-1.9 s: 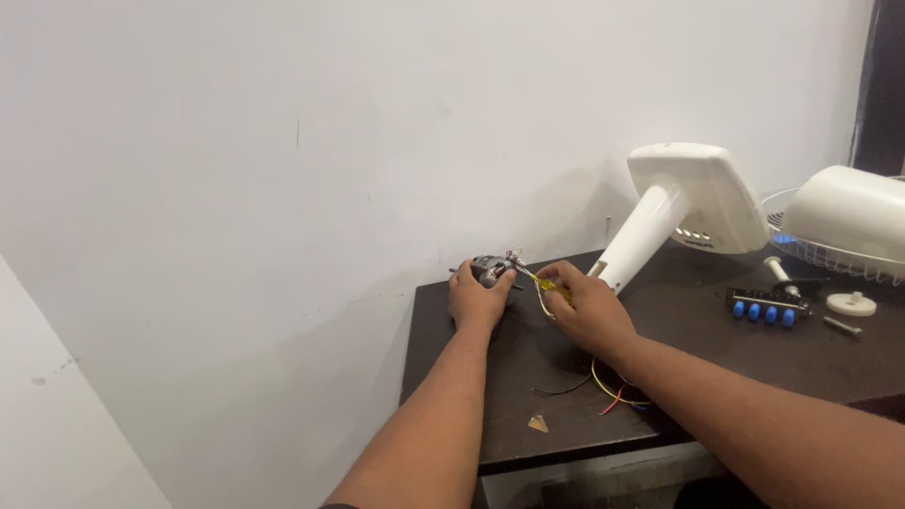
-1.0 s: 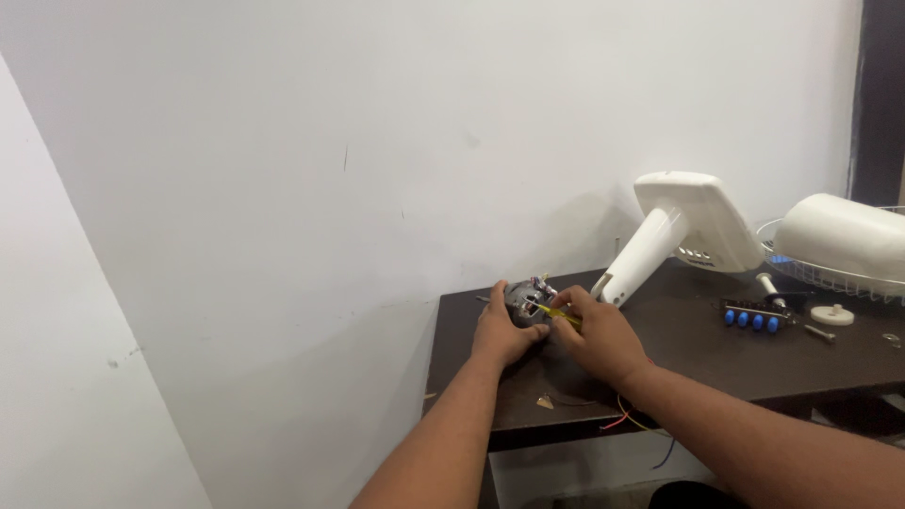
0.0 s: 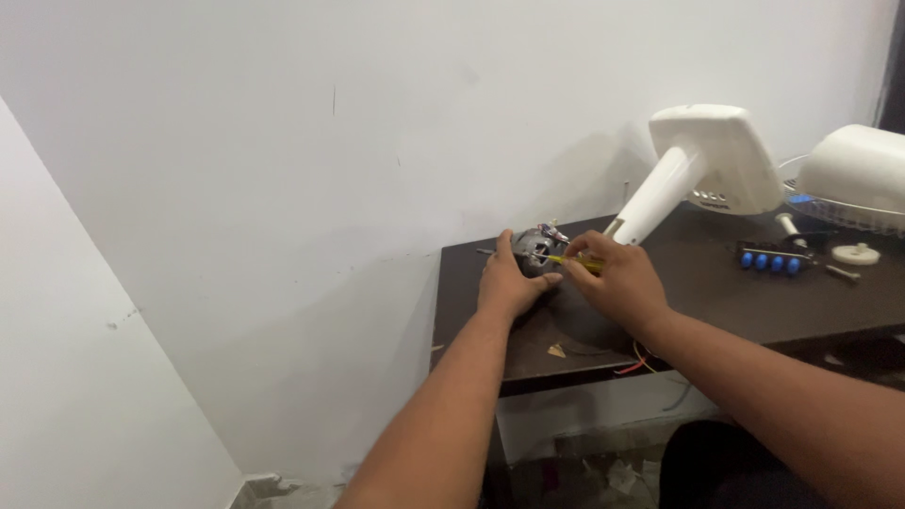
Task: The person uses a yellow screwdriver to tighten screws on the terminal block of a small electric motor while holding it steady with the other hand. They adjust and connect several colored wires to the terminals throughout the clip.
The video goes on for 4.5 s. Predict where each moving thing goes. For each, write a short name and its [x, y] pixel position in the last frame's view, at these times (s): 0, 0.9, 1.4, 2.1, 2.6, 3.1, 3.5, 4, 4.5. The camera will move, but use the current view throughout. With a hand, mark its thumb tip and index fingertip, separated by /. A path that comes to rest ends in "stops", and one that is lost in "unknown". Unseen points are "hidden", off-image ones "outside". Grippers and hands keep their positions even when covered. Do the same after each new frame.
left hand: [558, 280]/[504, 230] [557, 269]/[504, 224] [557, 273]/[503, 228] [557, 270]/[490, 235] [563, 268]/[509, 240] [560, 260]/[513, 240] stops
right hand: [570, 263]/[575, 253] [569, 241]/[572, 237] [567, 246]/[571, 242] [560, 268]/[567, 251] [564, 250]/[580, 251] [566, 248]/[580, 249] [565, 251]/[581, 252] stops

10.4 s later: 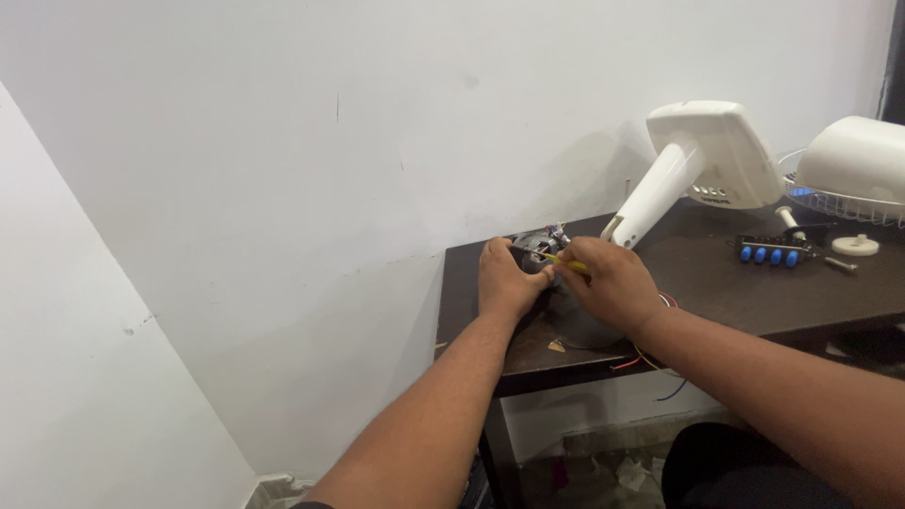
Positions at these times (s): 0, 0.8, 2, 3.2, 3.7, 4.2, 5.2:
right hand: [557, 269]/[569, 261] [555, 261]/[573, 263] [554, 267]/[561, 258] [562, 254]/[584, 270] [554, 259]/[576, 265] [558, 254]/[574, 263] [564, 242]/[581, 258]

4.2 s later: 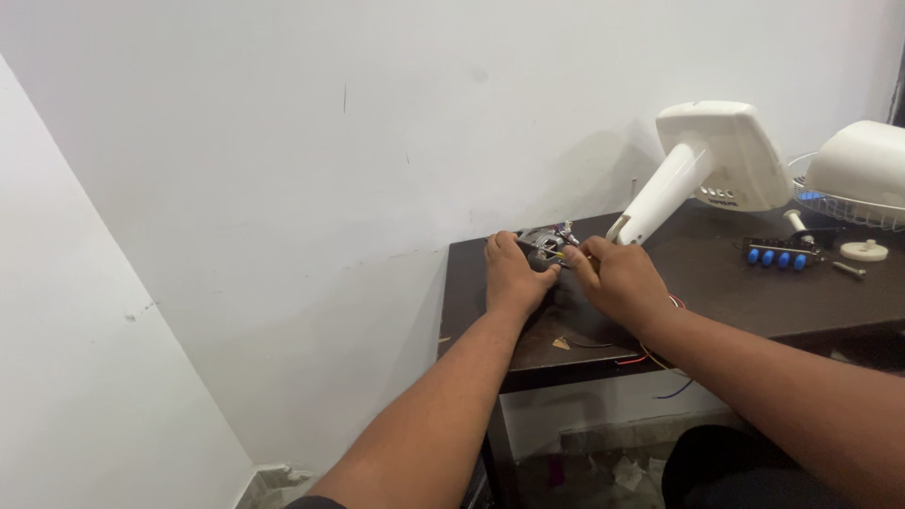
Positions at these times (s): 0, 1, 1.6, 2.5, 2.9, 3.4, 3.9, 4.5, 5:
right hand: [567, 253]/[582, 263] [573, 241]/[590, 258] [567, 253]/[585, 266] [569, 248]/[581, 255] [571, 246]/[584, 252] [576, 245]/[588, 249] [581, 245]/[592, 251] stops

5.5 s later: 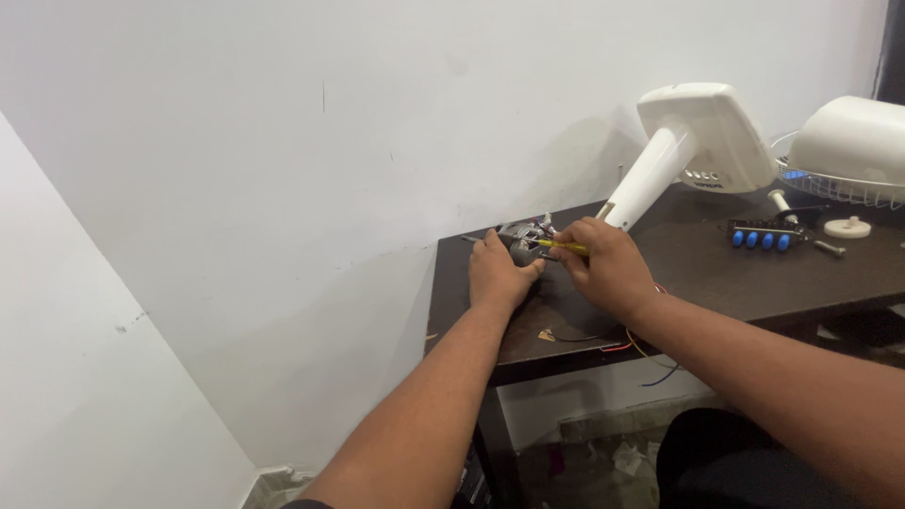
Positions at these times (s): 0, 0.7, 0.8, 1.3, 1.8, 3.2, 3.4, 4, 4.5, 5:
yellow screwdriver: [557, 245] [557, 249] [557, 249] [553, 242] [552, 238] [551, 231] [569, 229] [559, 236] [570, 228] [564, 235]
left hand: [543, 266]/[487, 231] [544, 266]/[488, 230] [543, 266]/[489, 229] [544, 265]/[494, 218] [551, 266]/[505, 217] stops
right hand: [555, 253]/[562, 242] [547, 250]/[562, 246] [551, 252]/[558, 245] [562, 234]/[560, 252] [564, 246]/[552, 240] [548, 233]/[557, 225] [577, 214]/[576, 232] [551, 241]/[549, 225] [563, 228]/[583, 231] [573, 224]/[578, 241]

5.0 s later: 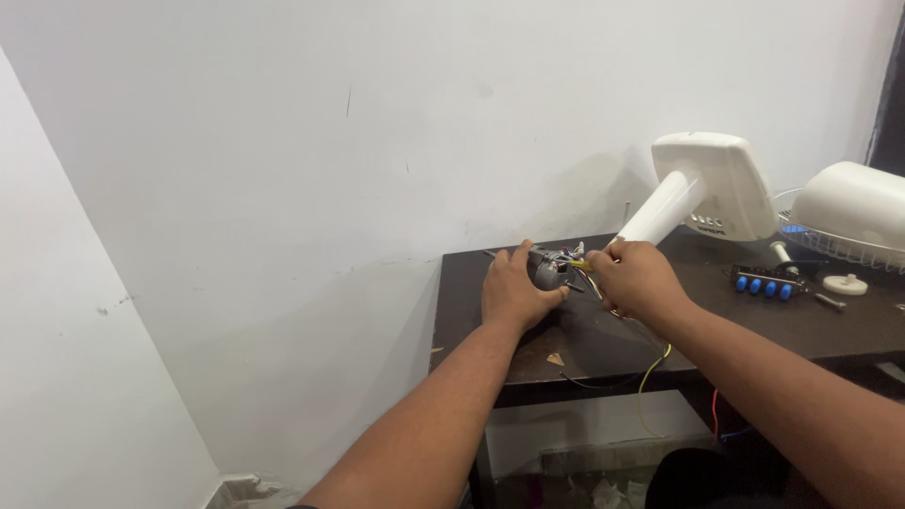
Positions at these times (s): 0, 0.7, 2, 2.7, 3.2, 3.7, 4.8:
yellow screwdriver: [580, 264] [574, 267] [581, 275] [578, 286] [587, 273] [593, 285] [603, 281]
left hand: [566, 295]/[522, 243] [570, 295]/[524, 245] [572, 299]/[530, 247] [568, 298]/[520, 241] [569, 300]/[523, 245] [582, 306]/[525, 255] [584, 309]/[534, 247]
right hand: [590, 255]/[592, 272] [579, 261]/[595, 293] [579, 280]/[585, 275] [597, 280]/[581, 278] [596, 273]/[591, 273] [604, 272]/[604, 287] [627, 249]/[607, 281]

